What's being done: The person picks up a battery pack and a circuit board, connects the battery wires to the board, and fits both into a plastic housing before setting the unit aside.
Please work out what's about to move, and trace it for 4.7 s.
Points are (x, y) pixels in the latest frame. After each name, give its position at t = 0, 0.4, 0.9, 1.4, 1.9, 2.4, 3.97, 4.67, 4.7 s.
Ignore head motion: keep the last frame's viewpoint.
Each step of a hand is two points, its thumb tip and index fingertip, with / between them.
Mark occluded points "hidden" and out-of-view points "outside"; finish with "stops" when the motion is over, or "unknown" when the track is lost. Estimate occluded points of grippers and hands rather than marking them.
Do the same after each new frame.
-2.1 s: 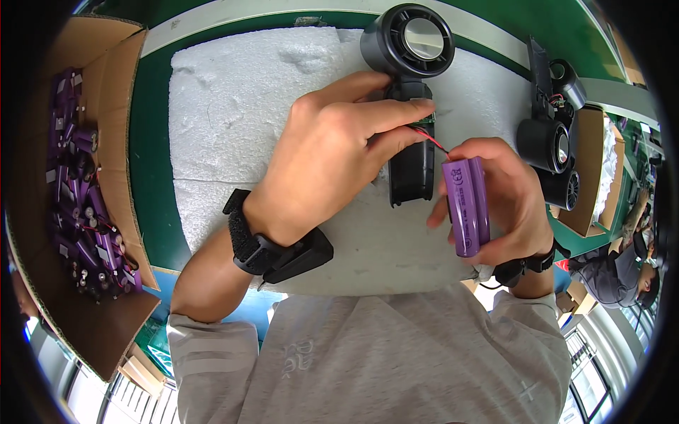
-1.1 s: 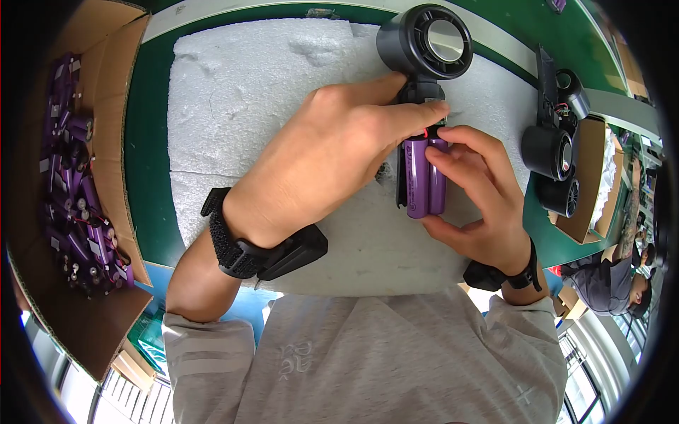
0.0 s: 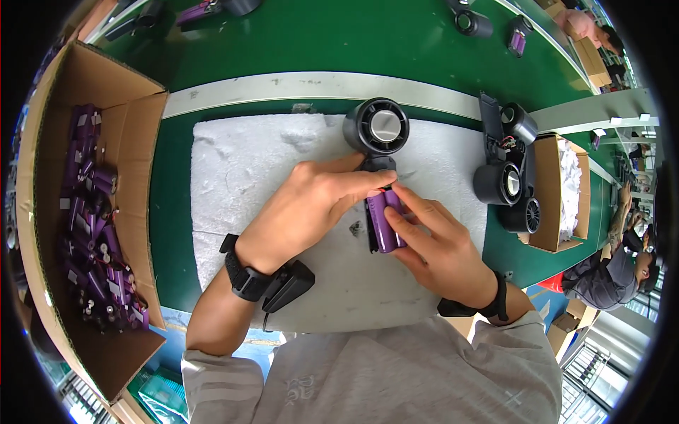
black handheld fan housing: (379, 161) (381, 163) (383, 164) (384, 159) (383, 166) (511, 2) stops
purple battery pack: (386, 220) (387, 222) (387, 224) (386, 217) (383, 230) (507, 14) stops
small green circuit board: (382, 190) (381, 189) (375, 191) (379, 186) (371, 201) hidden hidden hidden hidden
black handheld fan housing: (464, 15) (464, 15) (464, 15) (464, 15) (464, 15) (464, 15) (390, 213) (374, 207) (368, 205)
small green circuit board: hidden hidden hidden hidden hidden hidden (367, 214) (342, 227) (336, 226)
left hand: (366, 190)/(392, 169) (371, 199)/(383, 177) (376, 222)/(387, 181) (379, 217)/(390, 175) (367, 237)/(379, 194) (357, 180)/(358, 145) (333, 206)/(340, 195) (117, 176)/(99, 157) (118, 175)/(98, 158)
right hand: (400, 252)/(391, 218) (394, 249)/(397, 231) (392, 248)/(396, 231) (390, 240)/(393, 203) (381, 264)/(371, 215) (418, 37)/outside (414, 180)/(402, 147) (377, 253)/(391, 162) (377, 257)/(390, 164)

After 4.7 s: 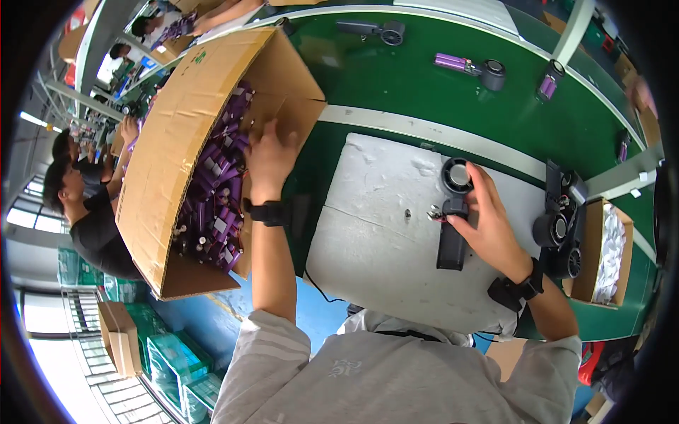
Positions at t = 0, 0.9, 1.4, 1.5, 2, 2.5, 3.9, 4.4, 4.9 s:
black handheld fan housing: (456, 205) (458, 209) (458, 209) (458, 209) (458, 209) (458, 209) (485, 193) stops
purple battery pack: hidden (255, 140) (252, 143) (253, 139) (247, 128) (509, 172) (491, 216) (511, 205) (495, 225)
small green circuit board: (434, 213) (433, 211) (433, 211) (433, 211) (433, 211) hidden (469, 195) (468, 200) (469, 203)
black handheld fan housing: (377, 30) (377, 30) (377, 33) (378, 47) (316, 152) (323, 137) stops
left hand: (296, 132)/(281, 116) (259, 144)/(249, 129) (255, 148)/(250, 134) (254, 146)/(250, 132) (250, 128)/(241, 116) (495, 217)/(501, 161) (458, 202)/(473, 200) (469, 209)/(482, 199) (469, 213)/(479, 203)
right hand: (459, 223)/(474, 164) (401, 14)/(392, 12) (375, 41)/(367, 26) (370, 53)/(364, 44) (326, 154)/(302, 139) (517, 150)/(494, 141) (478, 211)/(485, 201) (494, 205)/(499, 196) (489, 210)/(489, 210)

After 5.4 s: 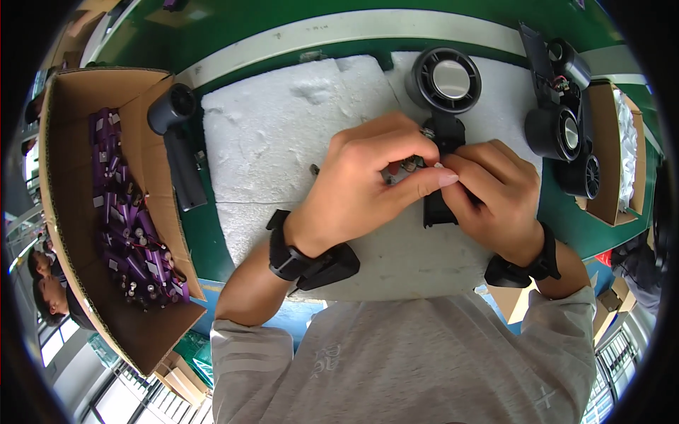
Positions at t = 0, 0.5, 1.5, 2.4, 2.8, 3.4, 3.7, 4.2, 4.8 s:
black handheld fan housing: (443, 129) (443, 129) (443, 129) (443, 129) (443, 129) (443, 129) (443, 129) (443, 129) (452, 148)
purple battery pack: hidden hidden hidden (469, 210) (483, 198) (479, 199) (471, 210) stops
small green circuit board: (413, 161) (439, 154) (430, 150) (442, 157) (442, 155) (450, 154) (453, 155) (451, 156) (445, 154)
left hand: (438, 180)/(432, 162) (441, 182)/(452, 173) (430, 178)/(438, 151) (425, 179)/(449, 156) (425, 180)/(450, 146) (422, 173)/(442, 151) (418, 169)/(440, 153) (415, 172)/(439, 158) (428, 178)/(449, 141)
right hand: (450, 177)/(452, 166) (463, 185)/(464, 176) (450, 183)/(450, 173) (451, 181)/(453, 175) (454, 173)/(457, 136) (452, 172)/(452, 141) (449, 169)/(448, 141) (448, 172)/(448, 146) (455, 167)/(458, 150)

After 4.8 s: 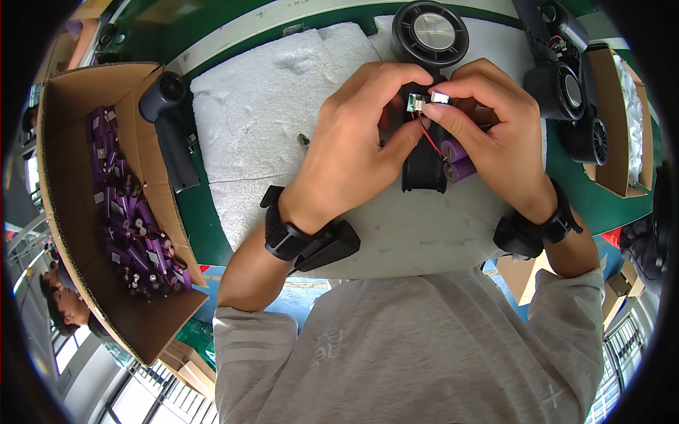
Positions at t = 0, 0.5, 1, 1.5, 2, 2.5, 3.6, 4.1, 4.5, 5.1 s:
black handheld fan housing: (428, 85) (424, 85) (422, 86) (422, 89) (426, 82) (401, 70) (400, 71) (399, 72) (398, 64) (389, 72)
purple battery pack: (460, 159) (459, 159) (452, 157) (449, 158) (465, 151) (465, 134) (452, 110) (453, 112) (454, 106) (457, 113)
small green circuit board: (426, 103) (421, 106) (416, 104) (411, 106) (428, 110) (408, 89) (397, 92) (397, 94) (396, 87) (387, 93)
left hand: (407, 125)/(424, 79) (405, 130)/(420, 85) (406, 125)/(421, 82) (403, 123)/(417, 84) (403, 111)/(433, 97) (388, 98)/(408, 75) (380, 111)/(405, 80) (373, 114)/(403, 80) (379, 102)/(402, 73) (365, 114)/(391, 77)
right hand: (436, 111)/(437, 91) (433, 111)/(435, 94) (426, 108)/(427, 92) (425, 106)/(427, 90) (444, 130)/(452, 101) (477, 150)/(452, 100) (467, 127)/(472, 120) (469, 127)/(474, 120) (472, 122)/(472, 111) (484, 122)/(488, 106)

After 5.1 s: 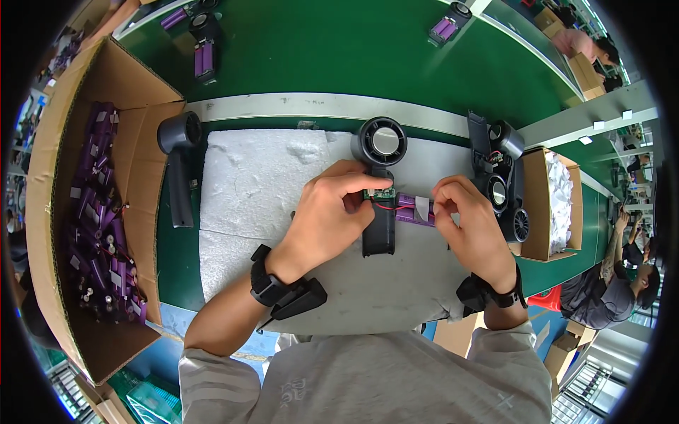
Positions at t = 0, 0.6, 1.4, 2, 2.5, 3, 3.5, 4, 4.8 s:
black handheld fan housing: (380, 177) (394, 175) (389, 177) (386, 181) stops
purple battery pack: (420, 210) (434, 206) (424, 227) (425, 236) (394, 238) (386, 233) (382, 235) stops
small green circuit board: (381, 193) (395, 190) (391, 191) (395, 196) (392, 197) hidden hidden hidden hidden
white adhesive backing paper: (422, 207) (484, 166) hidden hidden hidden hidden hidden hidden hidden
left hand: (364, 204)/(386, 183) (380, 203)/(401, 180) (378, 204)/(396, 180) (383, 207)/(394, 184) (376, 205)/(391, 185) (370, 206)/(391, 190) (364, 203)/(387, 190) (363, 204)/(385, 193) (365, 206)/(383, 195)
right hand: (437, 216)/(441, 206) (492, 178)/(488, 179) (426, 232)/(414, 192) (436, 276)/(405, 203) (402, 265)/(394, 212) (392, 258)/(388, 222) (391, 259)/(390, 229) (387, 258)/(383, 229) (394, 263)/(379, 235)

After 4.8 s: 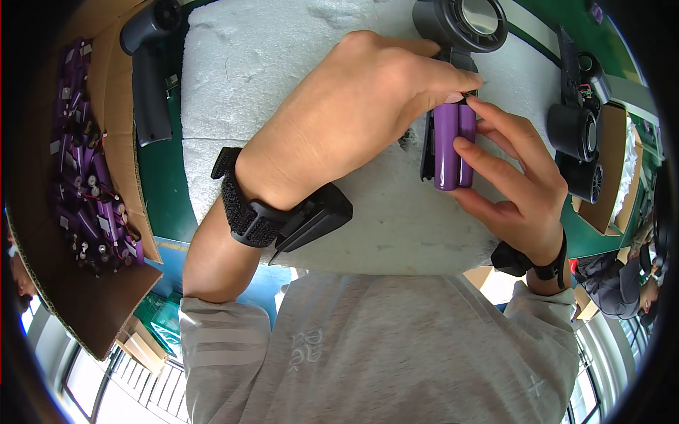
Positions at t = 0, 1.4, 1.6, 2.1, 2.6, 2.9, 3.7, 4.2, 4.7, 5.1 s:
black handheld fan housing: (457, 64) (451, 64) (450, 65) (451, 42) (497, 5) outside hidden hidden hidden hidden
purple battery pack: (454, 146) (449, 137) (448, 136) (448, 127) (451, 151) (445, 132) hidden hidden hidden hidden
small green circuit board: hidden (451, 86) (449, 86) (445, 72) (456, 88) (446, 61) hidden hidden hidden hidden
black handheld fan housing: (150, 59) (150, 59) (150, 59) (150, 59) (150, 59) (150, 59) (156, 35) (449, 46) (514, 104) (498, 102)
left hand: (439, 89)/(471, 76) (449, 127)/(472, 71) (444, 126)/(465, 76) (432, 112)/(460, 67) (442, 128)/(476, 72) (442, 109)/(472, 25) (152, 55)/(121, 13) (457, 141)/(562, 63) unknown
right hand: (464, 187)/(457, 141) (453, 175)/(468, 142) (450, 171)/(466, 131) (446, 158)/(462, 78) (445, 190)/(462, 108) (443, 172)/(456, 77) (505, 142)/(514, 104) (571, 166)/(579, 74) (542, 161)/(589, 83) (539, 157)/(583, 82)

